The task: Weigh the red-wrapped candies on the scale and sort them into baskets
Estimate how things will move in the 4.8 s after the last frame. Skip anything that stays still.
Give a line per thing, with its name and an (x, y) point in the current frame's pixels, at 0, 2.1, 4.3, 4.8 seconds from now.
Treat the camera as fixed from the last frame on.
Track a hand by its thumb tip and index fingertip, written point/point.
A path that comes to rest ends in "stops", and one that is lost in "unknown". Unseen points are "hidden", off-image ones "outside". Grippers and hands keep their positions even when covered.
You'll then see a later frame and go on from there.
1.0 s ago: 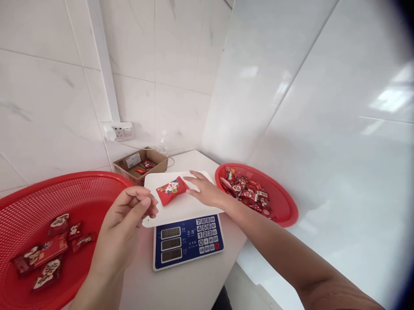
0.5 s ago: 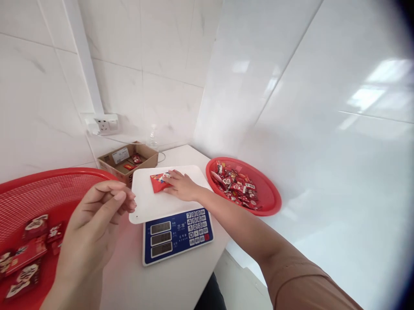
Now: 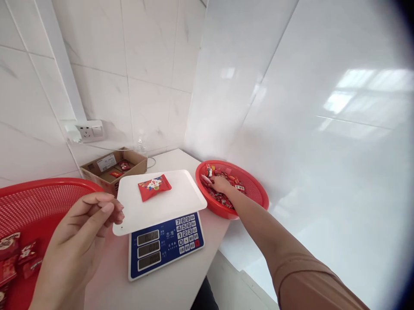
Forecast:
right hand: (207, 184)/(210, 184) (235, 182)/(236, 184) unknown

